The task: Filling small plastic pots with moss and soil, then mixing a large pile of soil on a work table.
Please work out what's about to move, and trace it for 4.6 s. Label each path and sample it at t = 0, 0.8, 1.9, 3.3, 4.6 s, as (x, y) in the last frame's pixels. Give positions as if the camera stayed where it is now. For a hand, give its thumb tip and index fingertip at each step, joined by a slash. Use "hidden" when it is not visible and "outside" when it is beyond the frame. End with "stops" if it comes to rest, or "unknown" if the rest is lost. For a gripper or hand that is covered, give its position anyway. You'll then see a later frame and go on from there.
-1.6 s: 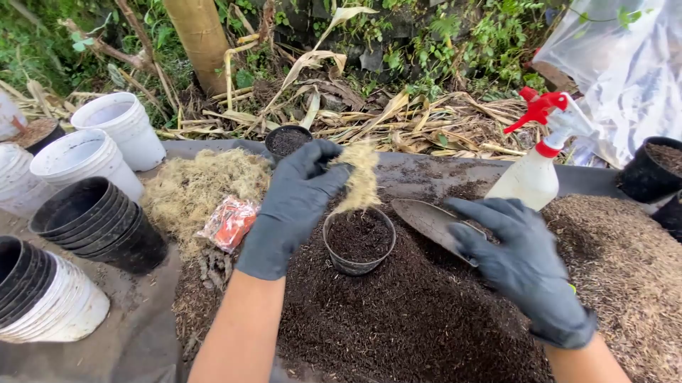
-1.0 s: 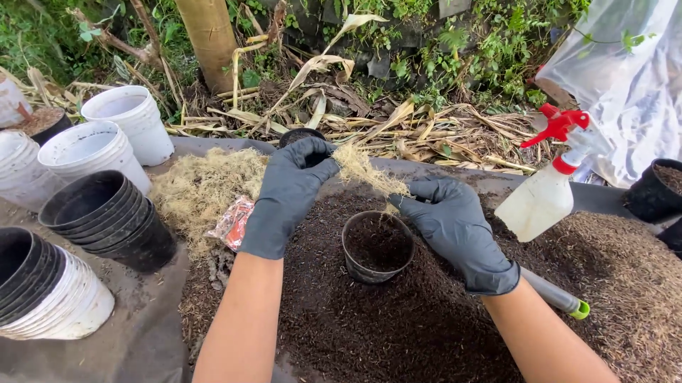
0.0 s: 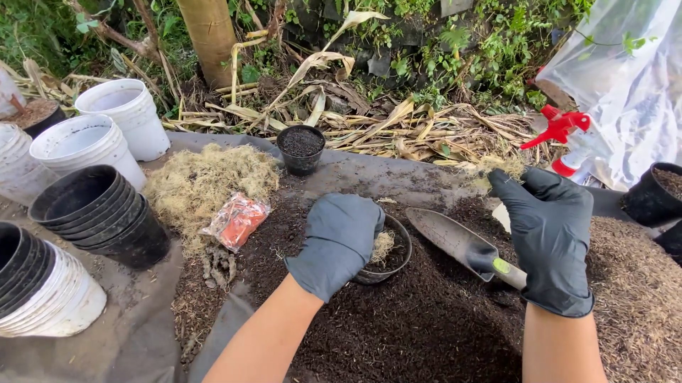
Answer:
small black plastic pot: (386, 253) (386, 253) (386, 253) (377, 249) (297, 211)
metal trowel with green-tipped handle: (471, 252) (471, 252) (471, 252) (476, 256) (500, 225)
tuft of pale moss: (382, 247) (375, 253) (375, 253) (375, 253) (303, 213)
small wisp of pale moss: (492, 172) (388, 177) (336, 175) hidden hidden
left hand: (357, 232)/(369, 239) (324, 186)/(325, 186) (327, 176)/(330, 165) (390, 302)/(348, 187) (330, 234)/(277, 184)
right hand: (495, 173)/(513, 174) (395, 176)/(398, 174) (332, 185)/(331, 175) (505, 280)/(514, 271) (512, 247)/(516, 255)

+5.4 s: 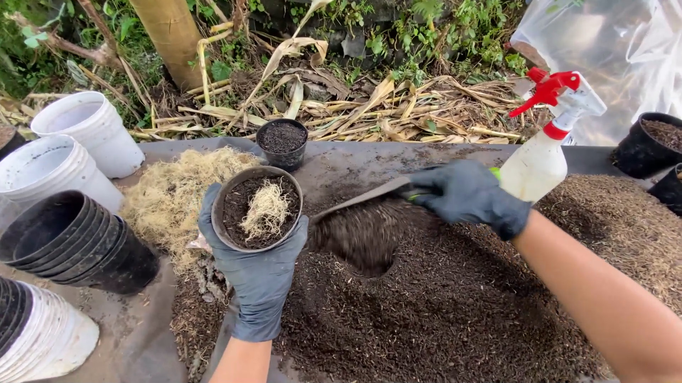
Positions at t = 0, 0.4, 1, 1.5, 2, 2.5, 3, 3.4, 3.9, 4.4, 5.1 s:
small black plastic pot: (257, 211) (303, 219) (311, 225) (308, 222) (275, 209) (283, 209) (298, 217) (307, 227) (302, 227) (298, 226) (318, 235)
metal trowel with green-tipped handle: (386, 191) (454, 239) (514, 305) outside (462, 308) (385, 369) (504, 309) outside (511, 262) (439, 306) (604, 292)
tuft of pale moss: (266, 211) (312, 220) (323, 228) (321, 225) (290, 214) (293, 215) (307, 220) (320, 229) (319, 229) (314, 228) (333, 236)
left hand: (270, 213)/(221, 185) (341, 249)/(283, 193) (351, 256)/(296, 202) (354, 251)/(293, 197) (321, 234)/(256, 193) (325, 235)/(256, 194) (332, 252)/(270, 201) (349, 254)/(289, 201) (353, 254)/(289, 200) (349, 250)/(280, 199) (364, 262)/(306, 202)
right hand: (411, 195)/(399, 186) (506, 241)/(471, 219) (533, 324)/(545, 310) (542, 381)/outside (488, 322)/(487, 290) outside/(415, 346) (525, 342)/(538, 311) outside/(552, 359) (532, 281)/(538, 262) (483, 321)/(468, 289) (611, 317)/(628, 337)

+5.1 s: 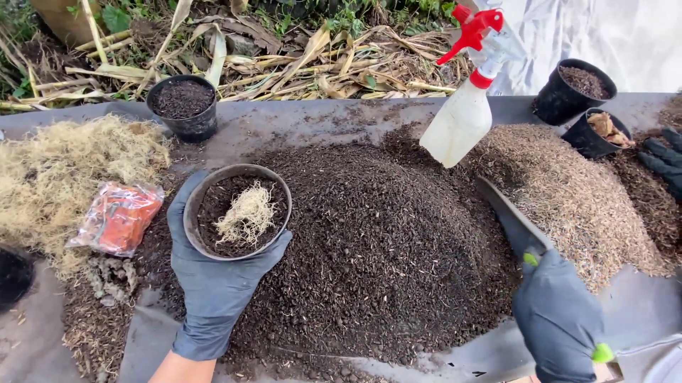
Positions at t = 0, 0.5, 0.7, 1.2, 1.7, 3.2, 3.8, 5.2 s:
small black plastic pot: (238, 213) (232, 214) (236, 211) (235, 211) (212, 211) (189, 208) (194, 207) (210, 209)
metal trowel with green-tipped handle: (524, 236) (486, 166) (456, 158) (455, 185) (410, 163) (376, 131) (355, 159) (384, 146)
tuft of pale moss: (247, 215) (242, 215) (246, 211) (245, 211) (224, 211) (202, 208) (207, 208) (221, 209)
left hand: (284, 240)/(202, 178) (280, 240)/(194, 181) (285, 238)/(197, 178) (282, 238)/(196, 178) (266, 241)/(167, 179) (248, 228)/(139, 180) (252, 228)/(141, 181) (263, 236)/(164, 180)
right hand: (529, 259)/(543, 275) (499, 191)/(516, 183) (476, 161)/(487, 187) (460, 210)/(453, 214) (438, 172)/(455, 194) (388, 131)/(393, 140) (382, 163)/(375, 146) (408, 166)/(408, 161)

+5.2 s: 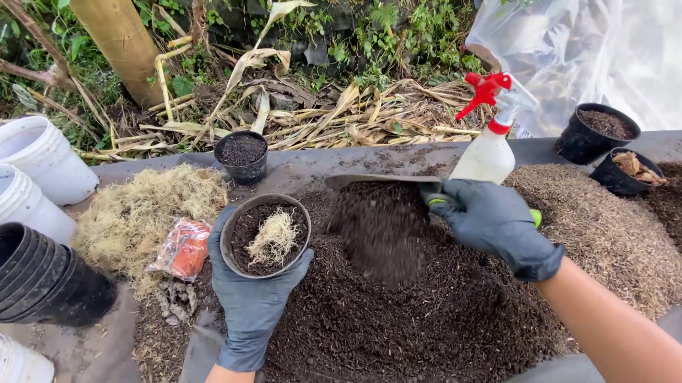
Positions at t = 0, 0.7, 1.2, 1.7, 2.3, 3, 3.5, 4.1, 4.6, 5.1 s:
small black plastic pot: (265, 237) (261, 239) (257, 236) (259, 233) (210, 230) (178, 229) (166, 229) (172, 230) (177, 233) (182, 231)
metal trowel with green-tipped handle: (410, 185) (490, 236) (458, 262) outside (378, 339) (418, 222) (262, 224) (296, 225) (258, 251) (285, 186)
tuft of pale moss: (274, 237) (269, 239) (266, 238) (267, 235) (222, 231) (192, 229) (180, 228) (185, 230) (189, 232) (193, 231)
left hand: (306, 261)/(232, 214) (303, 262)/(228, 215) (301, 262)/(226, 215) (299, 264)/(230, 214) (260, 233)/(172, 211) (237, 230)/(131, 215) (230, 227)/(116, 218) (230, 231)/(127, 216) (234, 229)/(132, 213) (235, 237)/(137, 214)
right hand: (433, 202)/(433, 198) (535, 244)/(520, 226) (479, 279)/(487, 266) outside/(492, 360) (411, 362)/(407, 319) (439, 255)/(457, 242) (285, 213)/(267, 210) (298, 197)/(279, 205) (268, 228)/(258, 232) (313, 176)/(296, 177)

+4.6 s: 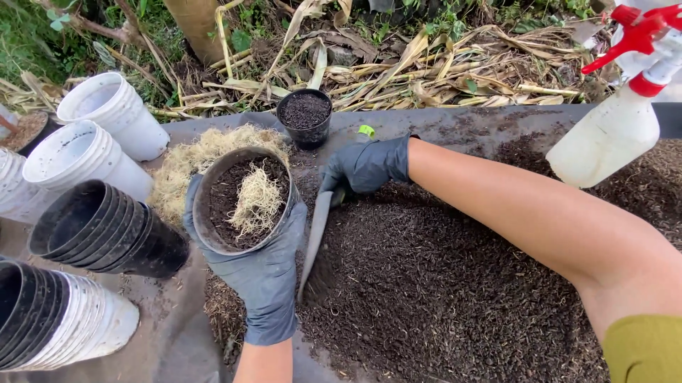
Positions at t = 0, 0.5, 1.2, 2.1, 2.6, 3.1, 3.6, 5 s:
small black plastic pot: (244, 202) (250, 202) (288, 204) (334, 214) (343, 218) (391, 236) (403, 235) (406, 242)
metal trowel with green-tipped handle: (320, 221) (350, 153) (450, 188) (441, 258) (481, 289) outside (583, 253) (515, 190)
tuft of pale moss: (256, 202) (260, 202) (298, 205) (343, 216) (351, 220) (398, 239) (408, 238) (407, 256)
left hand: (301, 201)/(201, 179) (304, 211)/(206, 181) (339, 217)/(248, 179) (378, 240)/(298, 186) (386, 241)/(311, 187) (426, 270)/(367, 197) (438, 271)/(376, 197) (443, 279)/(384, 202)
right hand: (330, 198)/(320, 202) (383, 143)/(362, 143) (512, 142)/(442, 147) (471, 293)/(476, 253) (523, 335)/(515, 292) outside (611, 251)/(645, 293) (630, 155)/(634, 149)

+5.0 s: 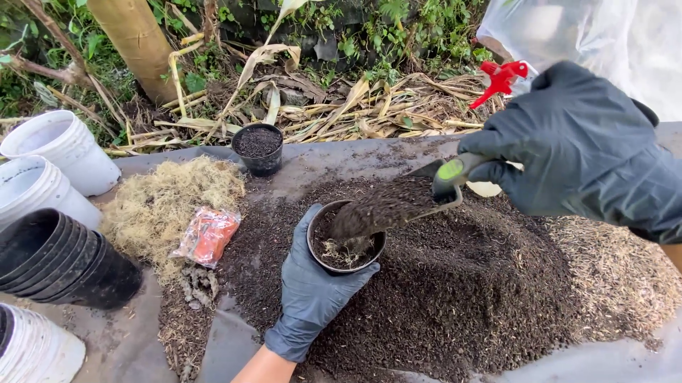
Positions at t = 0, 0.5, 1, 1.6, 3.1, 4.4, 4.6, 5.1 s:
small black plastic pot: (345, 238) (347, 237) (350, 236) (346, 243) (341, 223) (356, 236) (360, 235) (362, 238)
metal trowel with green-tipped handle: (426, 191) hidden hidden (465, 234) (447, 248) stops
white spray bottle with red trigger: (497, 138) (497, 138) (497, 138) (497, 138) (497, 138) (525, 186) (548, 251) (578, 283)
left hand: (377, 266)/(326, 207) (376, 266)/(323, 207) (378, 268)/(316, 206) (372, 272)/(326, 212) (369, 253)/(324, 196) (381, 271)/(345, 206) (378, 280)/(353, 211) (369, 282)/(353, 211)

